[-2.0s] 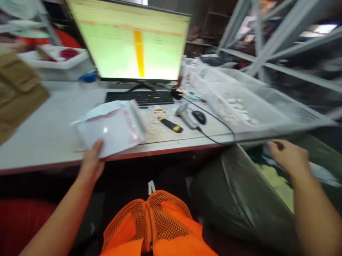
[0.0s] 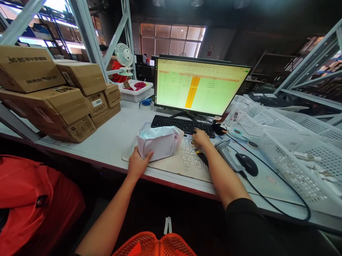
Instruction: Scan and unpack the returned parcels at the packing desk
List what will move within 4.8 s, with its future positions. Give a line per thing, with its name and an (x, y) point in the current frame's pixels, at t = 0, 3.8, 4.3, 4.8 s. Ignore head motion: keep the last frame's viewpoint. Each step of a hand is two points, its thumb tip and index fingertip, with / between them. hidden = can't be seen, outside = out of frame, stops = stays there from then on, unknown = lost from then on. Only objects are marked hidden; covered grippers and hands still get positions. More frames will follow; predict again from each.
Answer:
left hand: (151, 150)/(143, 149) outside outside unknown

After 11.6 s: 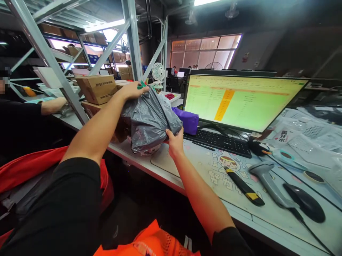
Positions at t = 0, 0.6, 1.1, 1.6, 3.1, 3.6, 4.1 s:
large blue-grey parcel: (151, 119) (149, 103) (153, 110) (150, 108) (146, 105) stops
purple parcel: (187, 121) (177, 124) hidden hidden (173, 122) stops
left hand: (148, 88)/(142, 85) (149, 111)/(157, 100) (165, 123)/(171, 111) (162, 125)/(166, 112) (118, 219)/(119, 219) stops
right hand: (168, 129)/(176, 124) (175, 136)/(179, 126) unknown

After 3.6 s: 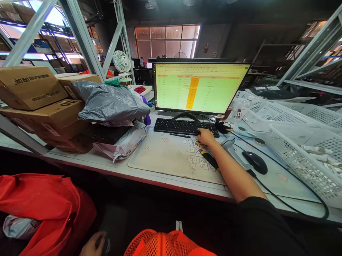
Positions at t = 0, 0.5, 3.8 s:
left hand: (104, 235)/(106, 235) (105, 235)/(106, 236) (118, 134)/(133, 158)
right hand: (200, 135)/(197, 130) (196, 133)/(195, 130) outside/(162, 190)

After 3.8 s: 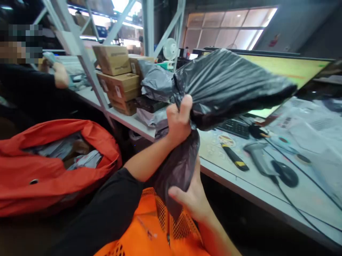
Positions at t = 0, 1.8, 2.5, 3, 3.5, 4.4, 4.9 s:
grey barcode scanner: (260, 158) (262, 154) (255, 137) (269, 157) (273, 163) stops
black and yellow utility knife: (234, 157) (234, 157) (234, 157) (234, 157) (234, 157) (223, 145) (217, 137)
dark grey parcel with white label: (227, 85) (189, 132) (190, 133) (190, 134) (185, 117) (226, 147) (223, 159)
small glossy black parcel: (177, 169) (174, 127) stops
left hand: (186, 85)/(185, 107) (185, 139)/(184, 129) (191, 143)/(189, 140) (188, 142)/(183, 135) (188, 132)/(180, 131) (208, 163)/(226, 154) (219, 183)/(221, 166)
right hand: (173, 186)/(191, 143) (257, 159)/(272, 160) (254, 150)/(243, 149) (263, 160)/(275, 164) (240, 135)/(239, 129) (248, 162)/(245, 156) (220, 137)/(214, 135)

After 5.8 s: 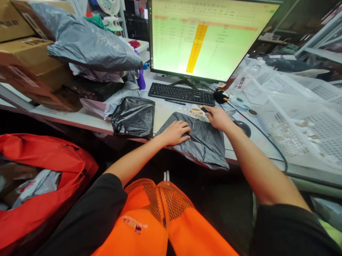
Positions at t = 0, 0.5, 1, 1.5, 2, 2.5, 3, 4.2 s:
black and yellow utility knife: (205, 110) (201, 116) stops
dark grey parcel with white label: (197, 139) (194, 141) (193, 142) (192, 139) (179, 138) (182, 167) (177, 183) (176, 187)
left hand: (189, 137)/(189, 134) (184, 136)/(190, 131) (192, 135)/(191, 133) (195, 132)/(188, 137) (171, 158)/(162, 170) (156, 163)/(155, 152) (165, 165)/(168, 154) (152, 173)/(154, 185)
right hand: (205, 113)/(202, 106) (194, 135)/(189, 125) (201, 131)/(195, 123) (189, 128)/(187, 117) (189, 112)/(187, 112) (205, 153)/(200, 149) (194, 175)/(187, 164) (199, 176)/(199, 184)

